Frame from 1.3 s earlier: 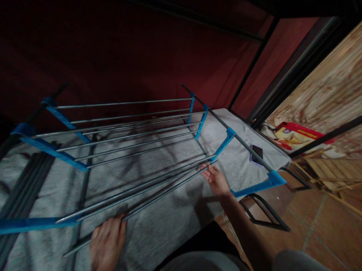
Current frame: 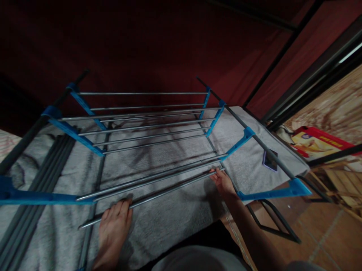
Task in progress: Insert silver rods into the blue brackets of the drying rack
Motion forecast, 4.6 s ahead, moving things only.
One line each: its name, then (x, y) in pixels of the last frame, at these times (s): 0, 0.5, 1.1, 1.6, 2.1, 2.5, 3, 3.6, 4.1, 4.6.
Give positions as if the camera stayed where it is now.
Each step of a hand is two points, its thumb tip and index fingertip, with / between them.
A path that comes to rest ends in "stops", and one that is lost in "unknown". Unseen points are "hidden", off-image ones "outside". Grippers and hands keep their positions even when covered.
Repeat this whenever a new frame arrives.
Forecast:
silver metal rod: (169, 190) (169, 190) (169, 189) (168, 190) (168, 190) (169, 189) (170, 187) (174, 184) (177, 180) (179, 177)
right hand: (217, 169)/(218, 169) (218, 169)/(219, 171) (218, 170)/(218, 170) (219, 169)/(218, 170) (220, 168)/(219, 170) (221, 166)/(220, 168) (222, 164)/(222, 165) (224, 158)/(223, 160) (226, 154)/(226, 153) (228, 150)/(228, 150)

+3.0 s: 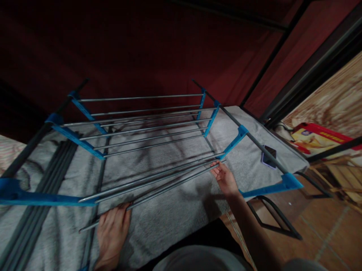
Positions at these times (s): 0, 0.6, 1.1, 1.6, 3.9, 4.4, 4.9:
silver metal rod: (169, 187) (172, 184) (175, 180) (177, 177) (167, 170) stops
left hand: (129, 212)/(130, 206) (129, 211)/(130, 205) (128, 212)/(130, 204) (130, 211)/(130, 204) (115, 191)/(113, 186) (116, 191)/(116, 184) (116, 194)/(116, 188)
right hand: (219, 163)/(219, 163) (220, 157)/(220, 159) (222, 153)/(222, 152) (224, 149)/(223, 149) (224, 151)/(230, 149) unknown

